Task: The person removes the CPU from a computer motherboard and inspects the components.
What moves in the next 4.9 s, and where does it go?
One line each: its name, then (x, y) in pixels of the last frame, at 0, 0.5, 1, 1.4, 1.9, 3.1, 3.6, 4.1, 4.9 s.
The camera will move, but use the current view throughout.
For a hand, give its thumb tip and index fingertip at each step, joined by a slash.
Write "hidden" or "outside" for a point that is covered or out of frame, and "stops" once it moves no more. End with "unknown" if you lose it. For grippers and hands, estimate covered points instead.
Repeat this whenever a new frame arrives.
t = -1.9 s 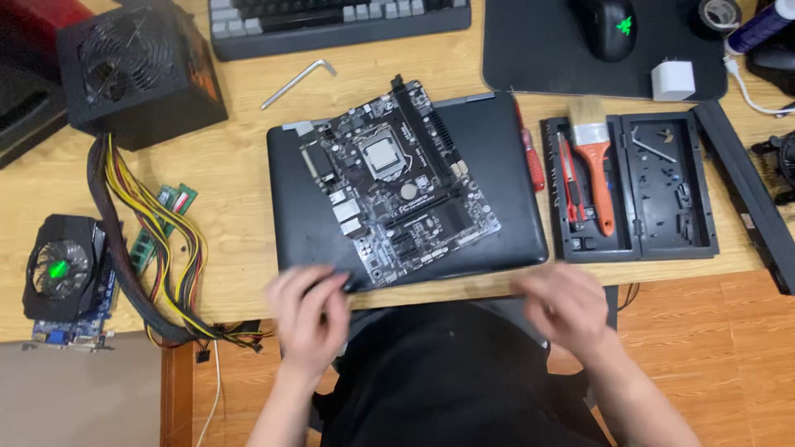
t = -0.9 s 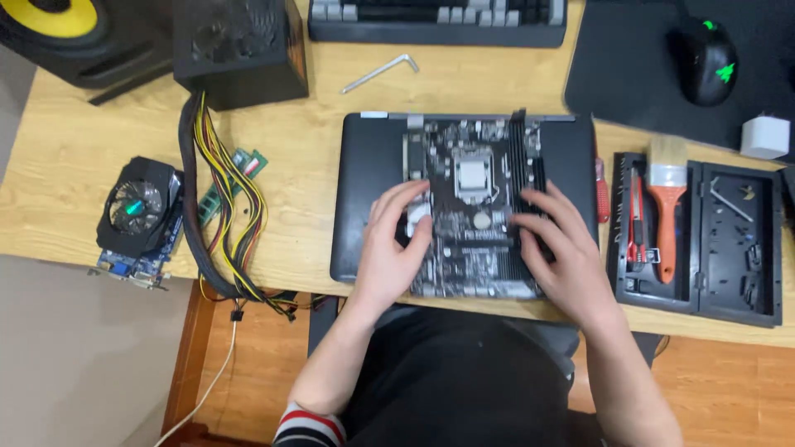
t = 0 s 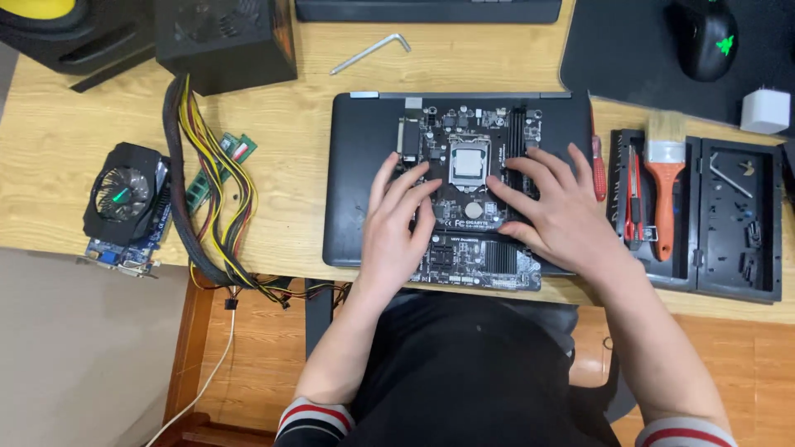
right hand: (497, 230)/(490, 180) (500, 233)/(498, 182) (503, 230)/(503, 182) (502, 179)/(511, 162) (523, 106)/(524, 107) (492, 161)/(494, 121) (476, 185)/(478, 156) (473, 185)/(476, 150) (476, 179)/(481, 159)

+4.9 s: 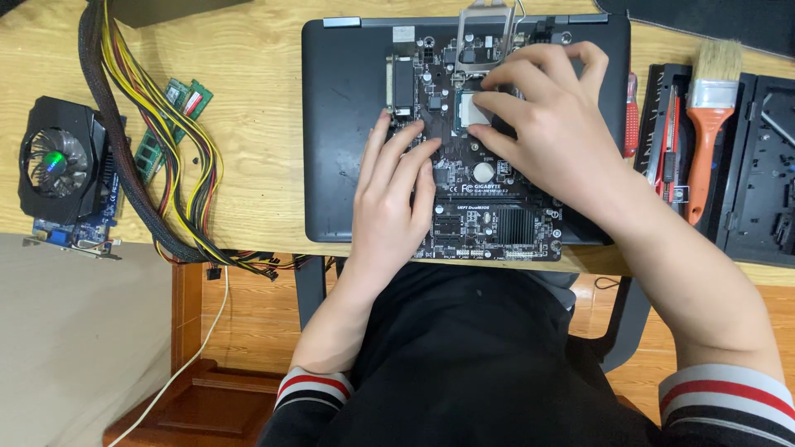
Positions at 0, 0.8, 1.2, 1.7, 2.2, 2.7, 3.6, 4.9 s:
black Gigabyte motherboard: (475, 149) (476, 149) (475, 150) (478, 147) (465, 154) (461, 156) (465, 167) (497, 172)
square CPU chip: (476, 109) (478, 105) (476, 114) (591, 62) (574, 57) stops
red-handled screwdriver: (631, 102) (631, 102) (631, 102) (631, 102) (631, 102) (636, 99) (693, 126) outside
left hand: (426, 166)/(435, 145) (428, 167)/(435, 145) (427, 167)/(436, 145) (428, 168)/(434, 145) (415, 185)/(415, 160) (408, 180)/(409, 153) (419, 190)/(422, 157) (481, 258)/(485, 267)
right hand: (480, 132)/(487, 106) (477, 129)/(481, 102) (479, 108)/(483, 95) (628, 51)/(625, 52) (659, 48)/(653, 33) (667, 135)/(637, 91) (658, 173)/(688, 144) (734, 313)/(686, 292)

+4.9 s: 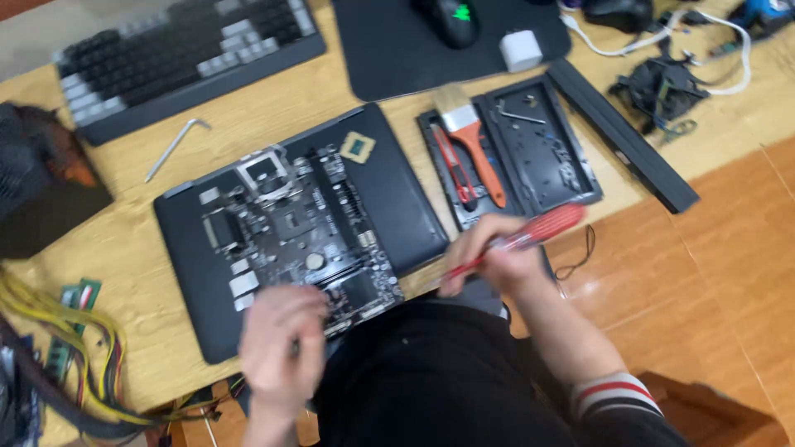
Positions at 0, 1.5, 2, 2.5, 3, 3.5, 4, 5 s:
red-handled screwdriver: (515, 241) (336, 137) (348, 143) (346, 146) (345, 149) (337, 149) (335, 155) (342, 163)
left hand: (325, 310)/(325, 314) (251, 182)/(250, 170) (251, 179)/(251, 169) (254, 178)/(257, 168) (253, 178)/(257, 170) (248, 180)/(250, 173) (250, 183)/(250, 176) (244, 187)/(250, 181)
right hand: (497, 257)/(474, 259) (318, 183)/(322, 186) (334, 178)/(342, 182) (327, 178)/(335, 183) (327, 179)/(335, 184) (316, 178)/(329, 184) (312, 183)/(325, 187) (321, 182)/(329, 188)

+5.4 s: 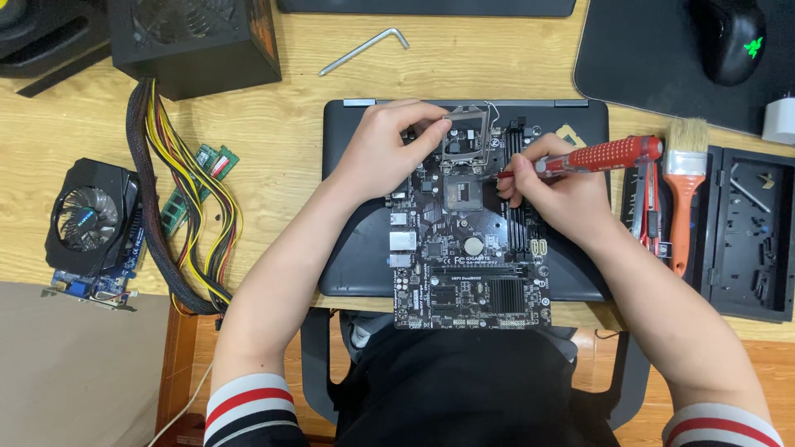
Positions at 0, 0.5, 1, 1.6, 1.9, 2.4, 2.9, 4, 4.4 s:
red-handled screwdriver: (574, 161) (568, 163) (568, 163) (570, 164) (569, 166) (572, 164) (595, 153) (596, 166) (591, 175)
right hand: (514, 162)/(518, 170) (509, 163)/(516, 172) (508, 165)/(513, 173) (510, 164)/(515, 173) (508, 165)/(513, 174) (509, 164)/(514, 171) (532, 149)/(534, 160) (542, 143)/(549, 142) (545, 142)/(550, 132)

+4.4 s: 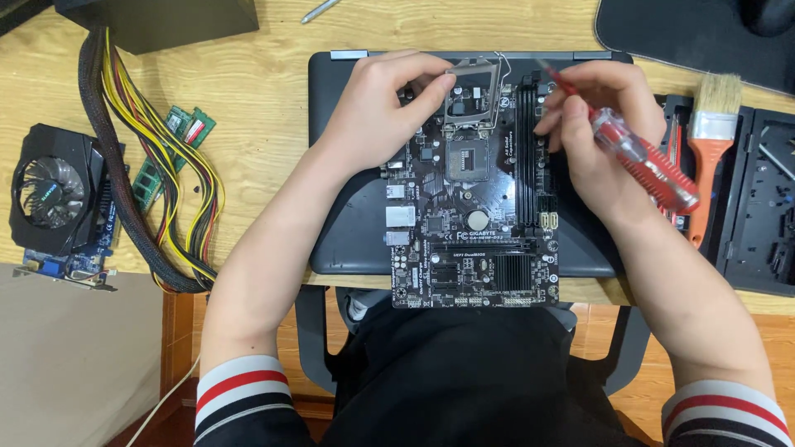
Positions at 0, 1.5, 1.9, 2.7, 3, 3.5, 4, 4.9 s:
black Gigabyte motherboard: (471, 194) (472, 197) (472, 197) (474, 195) (477, 192) (467, 191) (467, 199) (473, 223)
red-handled screwdriver: (617, 137) (605, 160) (603, 161) (696, 73) (615, 105) (640, 108) (607, 127) (607, 127)
left hand: (449, 84)/(450, 70) (453, 85)/(452, 73) (453, 84)/(452, 73) (455, 84)/(458, 59) (460, 76)/(469, 31) (412, 160)/(408, 75) (394, 186)/(379, 70) (407, 229)/(376, 120)
right hand: (565, 97)/(571, 85) (532, 131)/(521, 145) (529, 133)/(519, 147) (663, 72)/(647, 134) (596, 133)/(625, 144) (642, 130)/(662, 97) (554, 187)/(568, 152) (553, 219)/(569, 198)

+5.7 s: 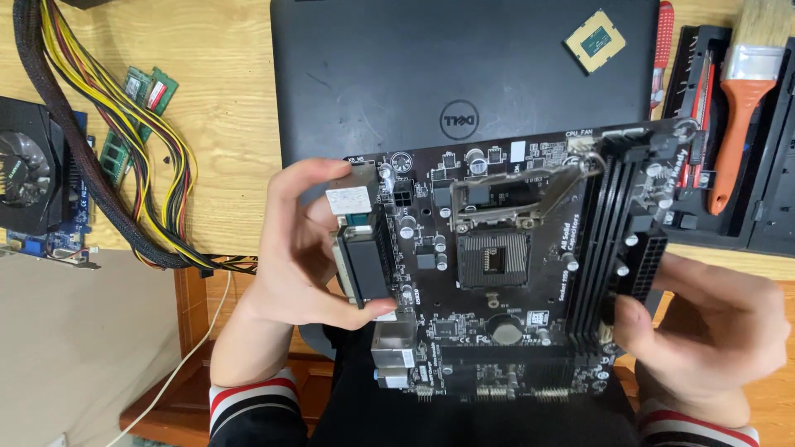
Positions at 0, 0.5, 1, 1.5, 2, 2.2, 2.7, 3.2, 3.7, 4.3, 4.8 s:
black Gigabyte motherboard: (509, 273) (512, 285) (515, 288) (517, 286) (519, 289) (519, 290) (518, 289) (517, 285) (516, 280) (520, 265) (533, 255)
left hand: (389, 311)/(339, 168) (391, 327)/(333, 186) (393, 334)/(330, 193) (392, 334)/(326, 192) (394, 332)/(331, 188) (394, 332)/(330, 188) (396, 332)/(329, 191) (396, 328)/(325, 195) (409, 330)/(323, 205) (327, 244)/(408, 248) (329, 277)/(422, 247)
right hand: (623, 288)/(687, 278) (632, 301)/(660, 262) (635, 308)/(668, 261) (641, 313)/(707, 288) (648, 324)/(719, 279) (646, 333)/(713, 281) (637, 332)/(710, 281) (648, 318)/(732, 271) (636, 304)/(709, 272) (634, 274)/(700, 269) (639, 256)/(664, 236)

